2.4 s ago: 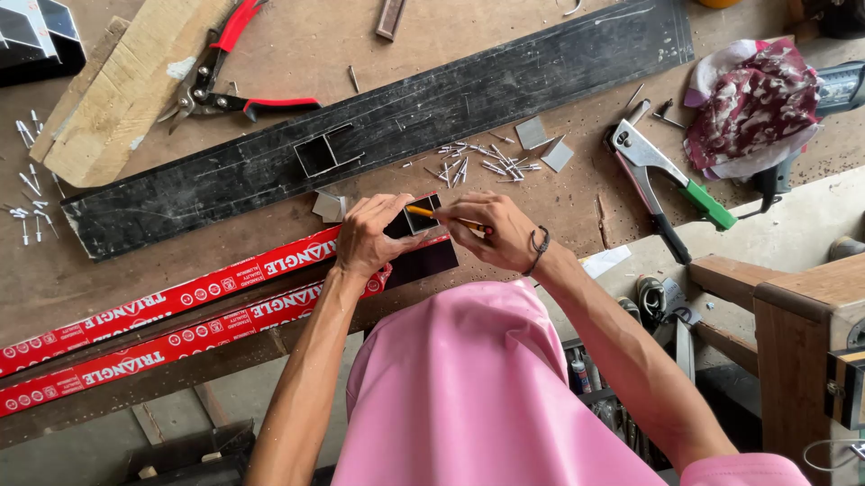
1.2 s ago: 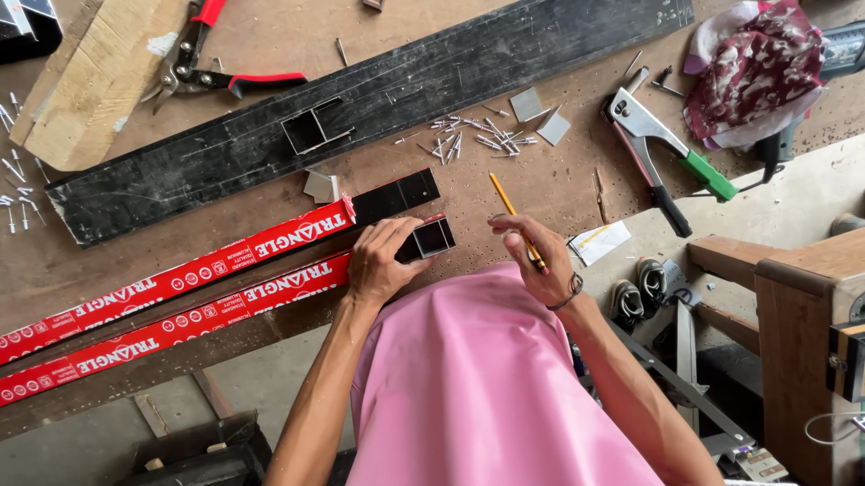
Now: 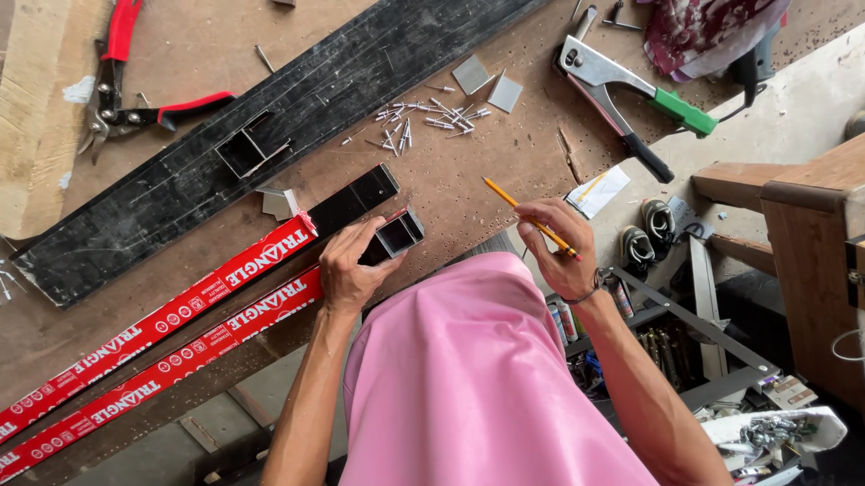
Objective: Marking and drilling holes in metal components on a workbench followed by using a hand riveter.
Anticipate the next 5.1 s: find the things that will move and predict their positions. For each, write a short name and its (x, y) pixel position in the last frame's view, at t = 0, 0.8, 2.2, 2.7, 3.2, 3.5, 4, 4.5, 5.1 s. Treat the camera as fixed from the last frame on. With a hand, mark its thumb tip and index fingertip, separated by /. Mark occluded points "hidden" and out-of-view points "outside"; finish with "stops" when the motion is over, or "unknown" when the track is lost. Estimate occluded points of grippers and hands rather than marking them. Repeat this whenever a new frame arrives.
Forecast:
yellow pencil: (530, 216) (485, 237) (526, 180) (552, 189) (541, 196) (538, 207) (496, 232) (407, 245) (405, 243)
right hand: (521, 222)/(515, 209) (481, 248)/(474, 240) (521, 215)/(511, 168) (551, 220)/(534, 185) (543, 216)/(538, 179) (524, 218)/(524, 194) (482, 240)/(481, 228) (403, 252)/(398, 250) (397, 251)/(389, 246)

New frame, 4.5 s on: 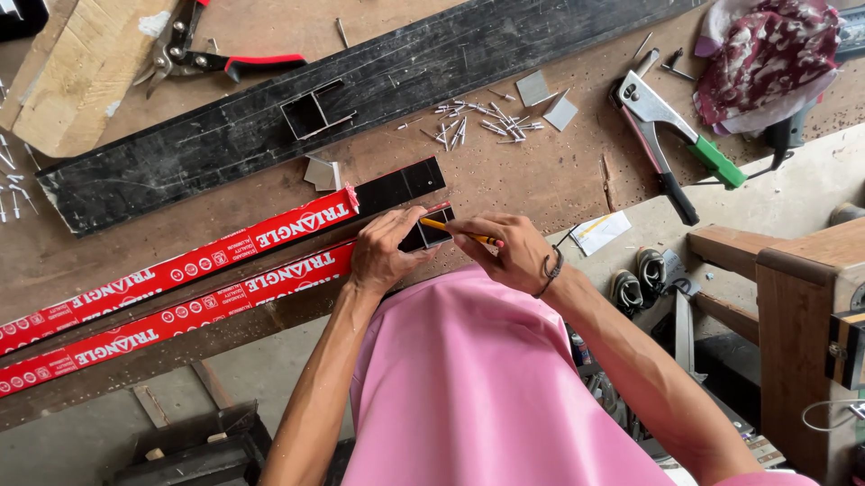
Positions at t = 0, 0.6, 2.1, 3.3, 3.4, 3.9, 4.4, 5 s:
yellow pencil: (458, 231) (455, 229) (541, 204) (500, 178) stops
square metal profile offcut with short flanges: (434, 229) (435, 228) (421, 181) (337, 90) (332, 61) outside stops
metal profile offcut with long flanges: (312, 113) (312, 113) (312, 113) (345, 68) (348, 64) (356, 2) stops
dark teal electric drill: (841, 47) (841, 47) (841, 47) (841, 47) (841, 47) (841, 47) outside (833, 34)
small aluminium angle bracket: (328, 177) (328, 177) (328, 177) (328, 177) (328, 177) (328, 177) (315, 186) (481, 125)
small aluminium angle bracket: (316, 171) (316, 171) (316, 171) hidden hidden hidden (319, 195) (492, 137)
left hand: (438, 242)/(424, 211) (439, 245)/(423, 210) (422, 200)/(406, 164) (355, 108)/(327, 66) (370, 67)/(338, 21) (334, 114)/(324, 126) (307, 180)/(307, 178) (482, 125)/(479, 118)
right hand: (458, 236)/(452, 233) (450, 234)/(442, 229) (541, 204)/(531, 199) (571, 163)/(579, 134) (618, 149)/(647, 117) (786, 119)/(849, 80) (826, 56)/outside outside

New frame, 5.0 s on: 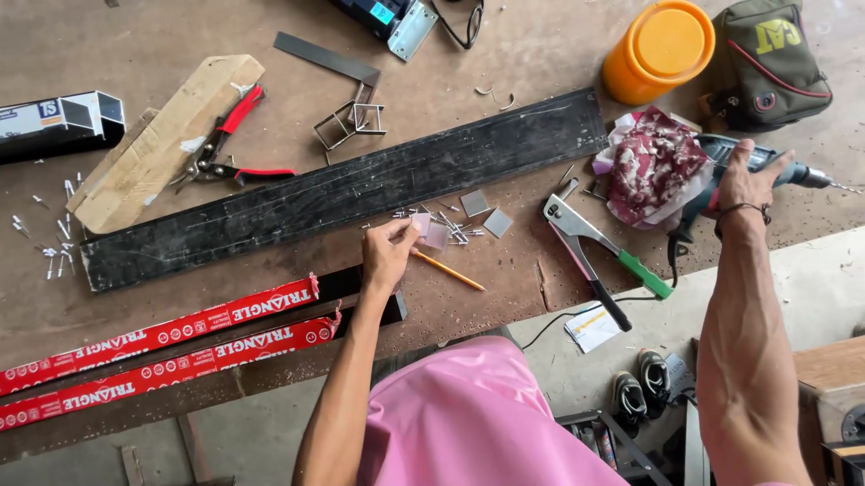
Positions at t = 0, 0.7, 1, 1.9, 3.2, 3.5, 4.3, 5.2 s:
square metal profile offcut with short flanges: (368, 119) (368, 119) (368, 119) (368, 119) (368, 119) (368, 119) (368, 119) (396, 247)
dark teal electric drill: (743, 169) (767, 167) (832, 255) (602, 404) (562, 379) (672, 332) (745, 197) (724, 210)
small aluminium angle bracket: (419, 225) (431, 319) (442, 322) (465, 329) (466, 337) (409, 362) (394, 298) (360, 282)
left hand: (418, 225)/(419, 220) (438, 310)/(437, 321) (461, 345)/(468, 361) (459, 335)/(434, 341) (458, 332)/(468, 332) (427, 371)/(406, 343) (404, 310)/(380, 291) (376, 294)/(338, 271)
right hand: (750, 137)/(796, 151) (732, 149)/(816, 156) (853, 231)/(851, 239) (592, 455)/(618, 389) (547, 425)/(568, 354) (645, 378)/(705, 326) (722, 195)/(789, 170) (413, 258)/(379, 232)

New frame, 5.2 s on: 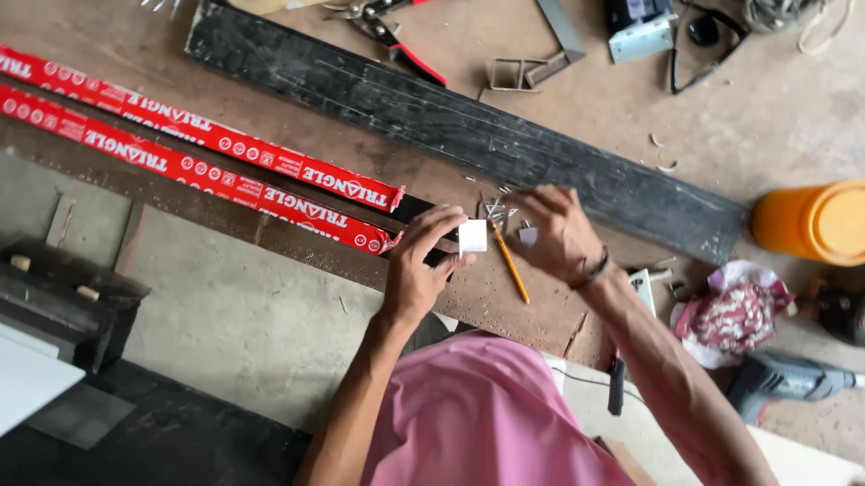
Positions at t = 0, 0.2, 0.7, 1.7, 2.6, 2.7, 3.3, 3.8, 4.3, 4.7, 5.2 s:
square metal profile offcut with short flanges: (506, 230) (493, 261) (485, 284) (491, 310) (504, 344) (501, 345) (491, 346) (494, 350) (503, 355) (480, 327) (466, 330)
small aluminium angle bracket: (472, 236) (482, 257) (480, 281) (475, 301) (496, 339) (494, 340) (474, 338) (461, 331) (458, 327) (467, 321) (459, 327)
left hand: (478, 256)/(464, 215) (482, 279)/(482, 237) (473, 301)/(485, 261) (469, 322)/(479, 282) (481, 364)/(499, 323) (478, 365)/(495, 326) (472, 360)/(477, 322) (460, 355)/(463, 312) (457, 357)/(462, 307) (462, 342)/(470, 302) (456, 349)/(462, 308)
right hand: (507, 243)/(501, 200) (495, 280)/(498, 245) (490, 298)/(501, 264) (487, 327)/(506, 291) (500, 364)/(520, 323) (498, 366)/(518, 323) (489, 372)/(507, 329) (481, 377)/(504, 333) (489, 383)/(512, 338) (480, 348)/(497, 314) (471, 358)/(489, 319)

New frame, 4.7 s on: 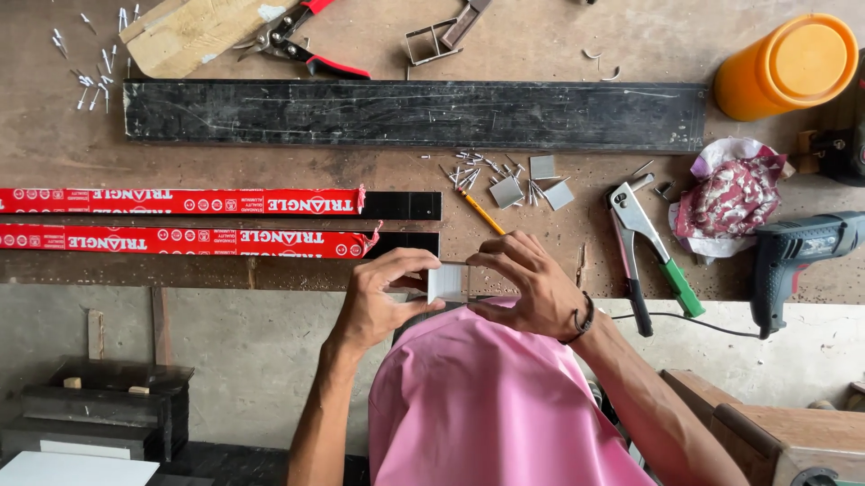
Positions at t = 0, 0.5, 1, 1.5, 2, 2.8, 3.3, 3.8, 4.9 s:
square metal profile offcut with short flanges: (456, 282) (448, 288) (461, 272) (462, 266) (461, 254) (526, 115) stops
dark teal electric drill: (799, 246) (799, 246) (799, 246) (799, 246) (799, 246) (799, 246) (801, 240) (839, 370) (508, 347)
small aluminium angle bracket: (445, 282) (437, 289) (449, 272) (455, 265) (450, 253) (485, 271) (485, 274) (479, 299) (467, 287)
left hand: (447, 304)/(441, 263) (442, 311)/(433, 270) (450, 295)/(443, 252) (456, 284)/(449, 248) (447, 275)/(443, 239) (478, 289)/(482, 256) (484, 290)/(478, 264) (464, 299)/(477, 301) (475, 281)/(484, 298)
right hand: (465, 304)/(470, 265) (459, 315)/(463, 272) (469, 293)/(474, 256) (477, 280)/(479, 246) (473, 268)/(470, 231) (540, 149)/(578, 83) (742, 237)/(851, 235) (860, 348)/(860, 351) (502, 389)/(522, 327)

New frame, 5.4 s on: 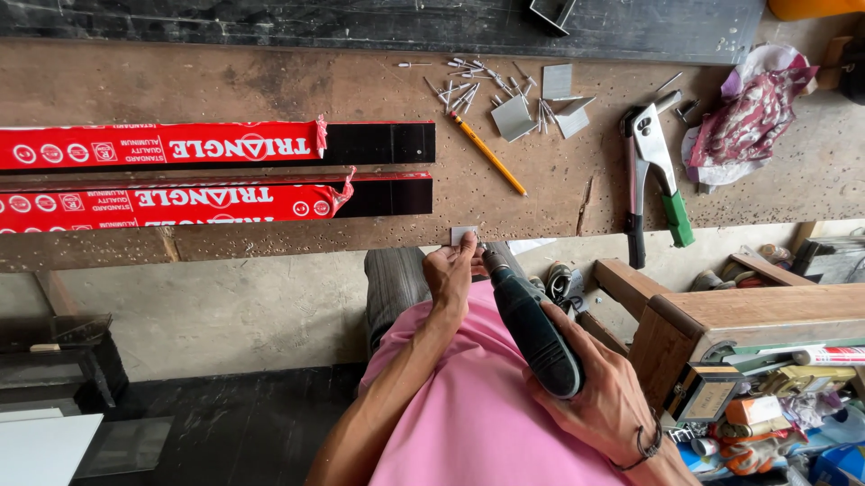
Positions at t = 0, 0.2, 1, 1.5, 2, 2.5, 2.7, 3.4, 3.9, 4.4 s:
dark teal electric drill: (535, 331) (530, 326) (522, 327) (515, 318) (513, 320) (515, 320) (518, 318) (527, 314) (535, 322) (522, 320)
left hand: (474, 231)/(482, 247) (467, 233)/(479, 249) (472, 233)/(479, 248) (467, 236)/(481, 251) (468, 239)/(480, 254) (469, 239)/(480, 254) (469, 238)/(478, 256) (469, 239)/(481, 251) (455, 238)/(470, 252) (456, 235)/(476, 256)
right hand: (531, 381)/(546, 301) (526, 375)/(542, 292) (515, 382)/(537, 296) (509, 357)/(521, 275) (509, 361)/(519, 275) (513, 364)/(518, 275) (513, 361)/(520, 272) (528, 366)/(524, 274) (531, 364)/(539, 284) (523, 363)/(525, 284)

